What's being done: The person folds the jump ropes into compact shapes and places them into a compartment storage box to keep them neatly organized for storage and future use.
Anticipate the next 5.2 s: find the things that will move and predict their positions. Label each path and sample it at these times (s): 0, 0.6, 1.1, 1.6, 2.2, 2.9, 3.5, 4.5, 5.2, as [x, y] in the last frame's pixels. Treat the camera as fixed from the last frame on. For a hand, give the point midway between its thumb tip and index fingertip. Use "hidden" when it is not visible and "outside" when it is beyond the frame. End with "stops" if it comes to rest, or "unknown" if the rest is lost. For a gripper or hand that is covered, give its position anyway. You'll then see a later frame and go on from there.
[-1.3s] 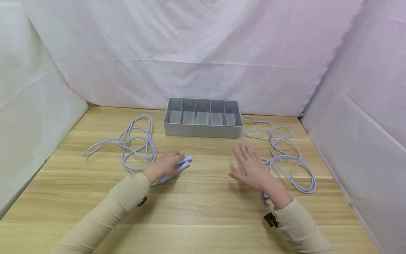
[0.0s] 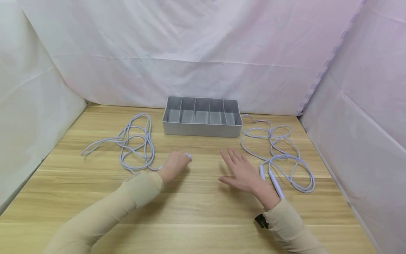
light blue jump rope: [139, 149] [139, 149] [168, 144] [175, 127] [168, 144] [170, 159] [179, 165] [165, 136] [148, 118]
left hand: [183, 161] [185, 155] [188, 131] [168, 109] [156, 136] [163, 160] [178, 178] [166, 148] [136, 115]
right hand: [221, 165] [214, 166] [201, 156] [184, 145] [183, 149] [189, 149] [190, 143] [188, 124] [184, 135]

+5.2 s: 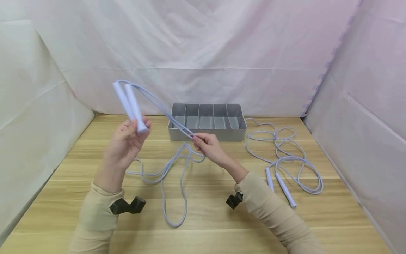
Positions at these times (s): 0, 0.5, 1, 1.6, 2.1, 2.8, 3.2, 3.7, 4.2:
light blue jump rope: [155, 123] [173, 144] [178, 156] [175, 174] [177, 178] [182, 161] [176, 141] [155, 125] [135, 111]
left hand: [145, 120] [168, 135] [167, 165] [156, 181] [154, 185] [171, 168] [172, 148] [154, 127] [134, 109]
right hand: [191, 139] [189, 158] [185, 160] [192, 165] [190, 171] [182, 154] [181, 153] [182, 150] [186, 148]

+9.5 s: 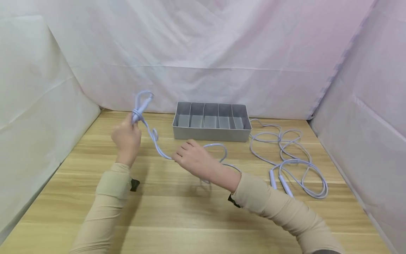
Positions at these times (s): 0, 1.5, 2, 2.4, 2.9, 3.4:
light blue jump rope: [140, 114] [174, 140] [149, 120] [134, 114] [138, 119] hidden
left hand: [133, 119] [165, 147] [145, 126] [132, 119] [133, 123] unknown
right hand: [176, 157] [199, 137] [187, 153] [191, 160] [195, 155] unknown

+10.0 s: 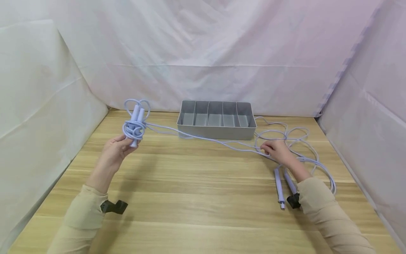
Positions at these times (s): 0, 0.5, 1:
left hand: [133, 135] [125, 131] [135, 134]
right hand: [264, 149] [246, 165] [236, 165]

